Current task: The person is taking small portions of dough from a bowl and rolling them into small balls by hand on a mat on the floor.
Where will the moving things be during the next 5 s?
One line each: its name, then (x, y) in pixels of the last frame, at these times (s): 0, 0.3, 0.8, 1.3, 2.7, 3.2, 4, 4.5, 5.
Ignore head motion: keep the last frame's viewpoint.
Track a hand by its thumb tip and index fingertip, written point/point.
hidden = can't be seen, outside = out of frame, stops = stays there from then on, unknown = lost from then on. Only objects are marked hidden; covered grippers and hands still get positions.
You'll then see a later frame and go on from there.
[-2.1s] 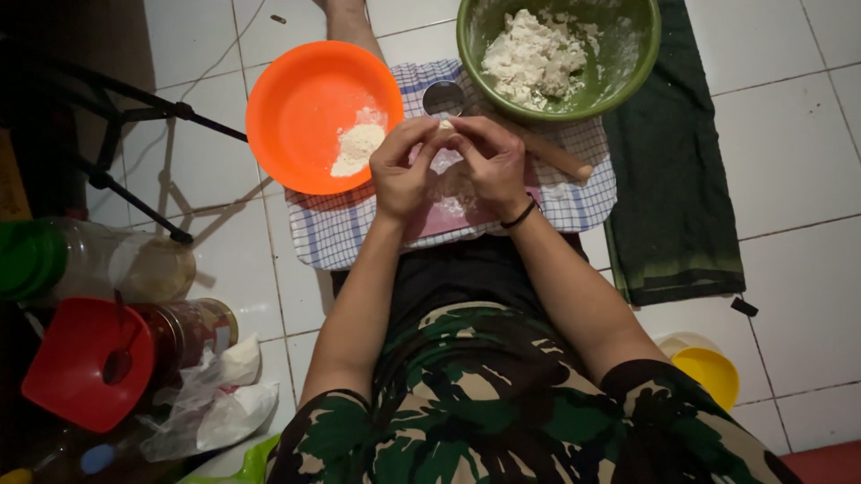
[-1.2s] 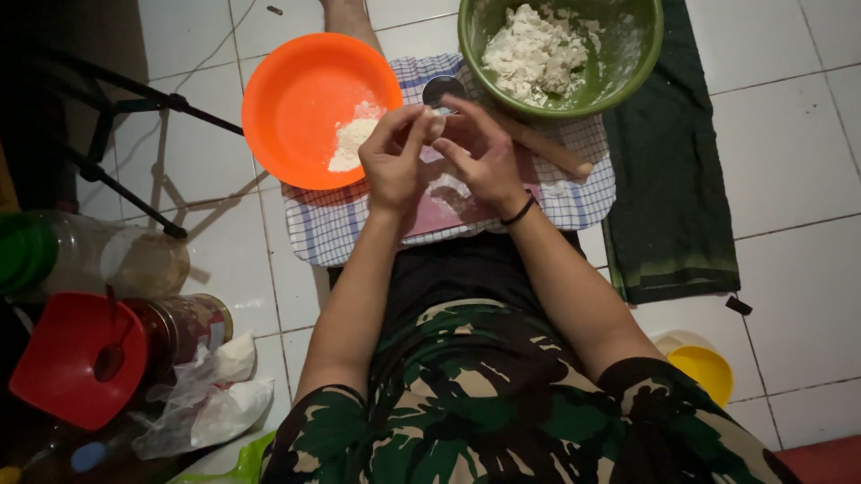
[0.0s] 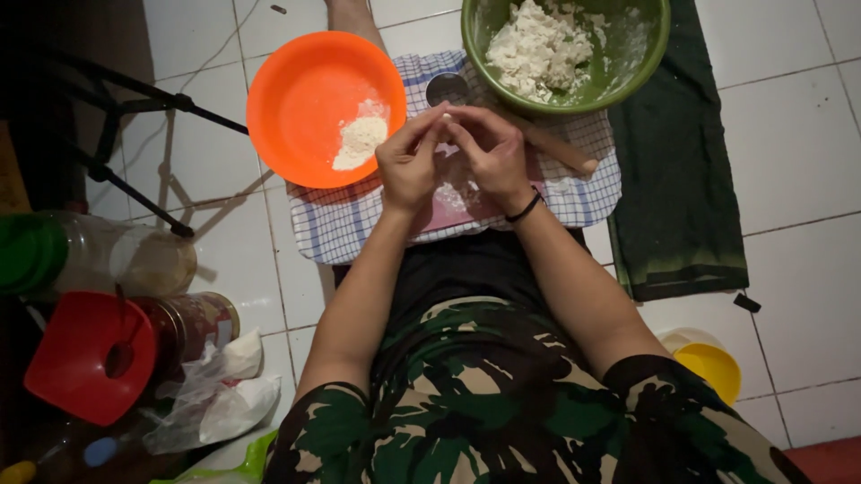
small piece of white dough: (445, 120) (435, 126) (444, 122) (442, 127) (419, 127) (439, 130) (438, 130) (440, 135) (451, 140)
left hand: (447, 121)/(447, 106) (446, 125)/(441, 101) (443, 119)/(449, 100) (437, 124)/(442, 100) (430, 127)/(412, 104) (437, 134)/(435, 114) (433, 128)/(434, 115) (436, 136)/(437, 121) (441, 145)/(449, 123)
right hand: (450, 126)/(449, 108) (448, 129)/(446, 113) (444, 125)/(448, 104) (448, 126)/(445, 113) (468, 121)/(458, 120) (477, 100)/(545, 39) (531, 68)/(550, 93) (544, 60)/(559, 77) (451, 159)/(449, 116)

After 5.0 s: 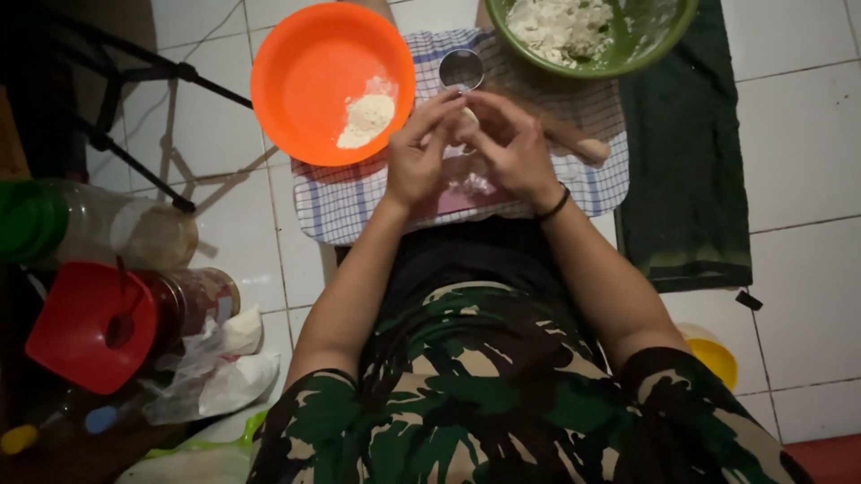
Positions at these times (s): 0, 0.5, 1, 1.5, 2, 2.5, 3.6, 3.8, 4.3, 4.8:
small piece of white dough: (465, 121) (471, 116) (465, 117) (467, 118) (451, 130) (441, 142) (413, 138) (415, 137) (432, 128) (455, 125)
left hand: (454, 125)/(464, 103) (390, 131)/(379, 114) (385, 114)/(378, 106) (350, 90)/(384, 86) (457, 133)/(452, 117) (444, 146)/(444, 133) (410, 143)/(412, 131) (413, 142)/(415, 132) (416, 126)/(426, 117) (457, 138)/(451, 116)
right hand: (464, 140)/(464, 95) (473, 121)/(475, 105) (466, 121)/(466, 109) (473, 121)/(471, 106) (452, 133)/(455, 117) (449, 111)/(444, 98) (400, 123)/(384, 106) (402, 124)/(389, 114) (447, 149)/(422, 122) (457, 133)/(457, 119)

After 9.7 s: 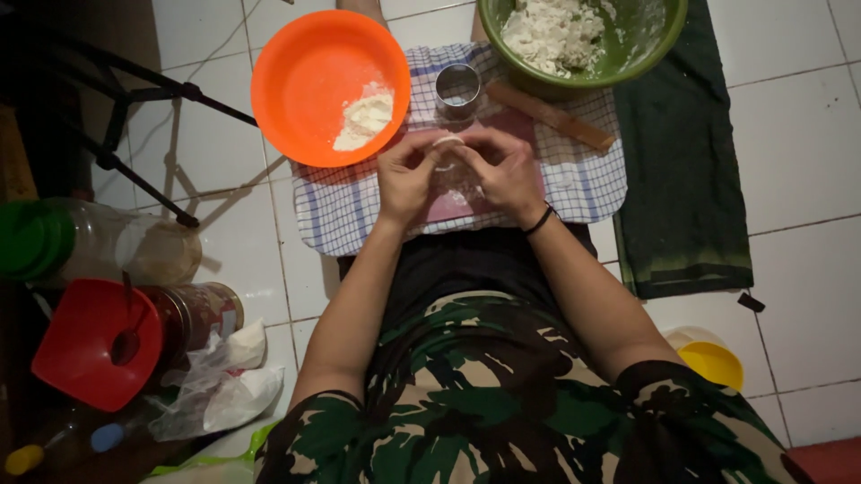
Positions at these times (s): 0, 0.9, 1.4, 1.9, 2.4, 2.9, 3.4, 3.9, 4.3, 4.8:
left hand: (451, 145)/(447, 129) (437, 131)/(435, 118) (448, 141)/(448, 129) (450, 137)/(442, 118) (450, 143)/(449, 134) (432, 135)/(444, 135) (445, 137)/(436, 119) (447, 134)/(439, 120) (462, 148)/(447, 124) (449, 138)/(439, 118)

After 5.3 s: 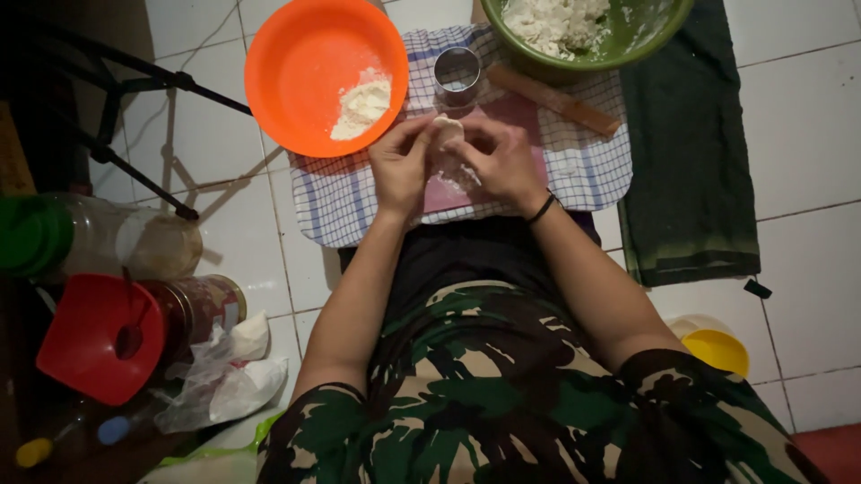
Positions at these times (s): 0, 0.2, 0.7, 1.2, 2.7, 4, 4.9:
left hand: (438, 125)/(438, 115) (444, 125)/(438, 110) (438, 125)/(439, 113) (441, 128)/(441, 124) (440, 133)/(426, 104) (452, 141)/(445, 123) (457, 139)/(454, 132)
right hand: (448, 146)/(451, 128) (457, 126)/(460, 118) (449, 139)/(455, 120) (452, 149)/(454, 135) (458, 139)/(463, 103) (453, 145)/(457, 134) (457, 144)/(456, 136)

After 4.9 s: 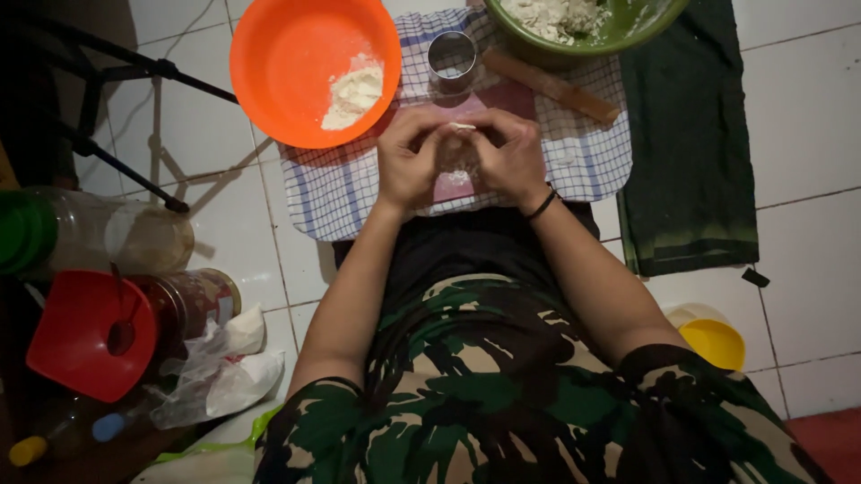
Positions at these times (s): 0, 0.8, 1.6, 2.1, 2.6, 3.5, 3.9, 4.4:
small piece of white dough: (460, 128) (457, 123) (451, 113) (454, 117) (457, 117) (465, 118) (456, 116) (444, 109)
left hand: (457, 128)/(455, 120) (457, 128)/(452, 111) (450, 119)/(443, 94) (450, 112)/(450, 100) (458, 119)/(449, 95) (456, 114)/(455, 105) (463, 120)/(452, 97) (446, 123)/(431, 86)
right hand: (458, 132)/(456, 124) (464, 138)/(461, 120) (452, 129)/(458, 108) (450, 134)/(458, 100) (461, 120)/(468, 109) (460, 126)/(460, 114) (460, 117)/(470, 97) (464, 120)/(467, 95)

